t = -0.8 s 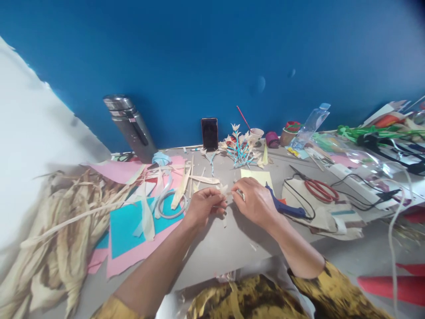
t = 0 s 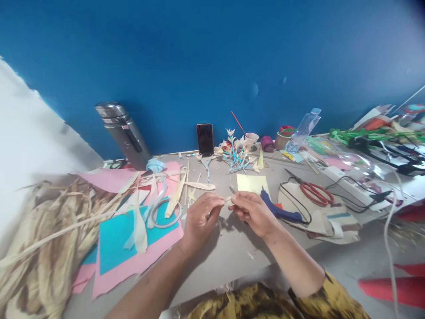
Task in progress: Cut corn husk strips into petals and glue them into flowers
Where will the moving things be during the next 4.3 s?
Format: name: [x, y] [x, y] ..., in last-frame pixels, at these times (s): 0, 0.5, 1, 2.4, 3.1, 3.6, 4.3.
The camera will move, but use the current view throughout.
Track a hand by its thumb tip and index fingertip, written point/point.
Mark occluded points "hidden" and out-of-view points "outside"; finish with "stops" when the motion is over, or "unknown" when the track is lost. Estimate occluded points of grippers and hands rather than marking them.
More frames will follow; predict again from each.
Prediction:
small corn husk flower: [222, 201] [219, 192] [219, 194] [222, 195] [222, 195] [224, 196] [227, 200]
left hand: [221, 204]/[226, 207] [219, 200]/[216, 202] [216, 201]/[220, 203] [221, 201]/[220, 203] [224, 202]/[221, 203] [227, 205]/[222, 205] [228, 208]/[225, 210]
right hand: [231, 197]/[234, 207] [236, 195]/[238, 205] [229, 199]/[232, 209] [239, 192]/[234, 201] [231, 201]/[235, 204] [233, 201]/[237, 196] [234, 204]/[234, 209]

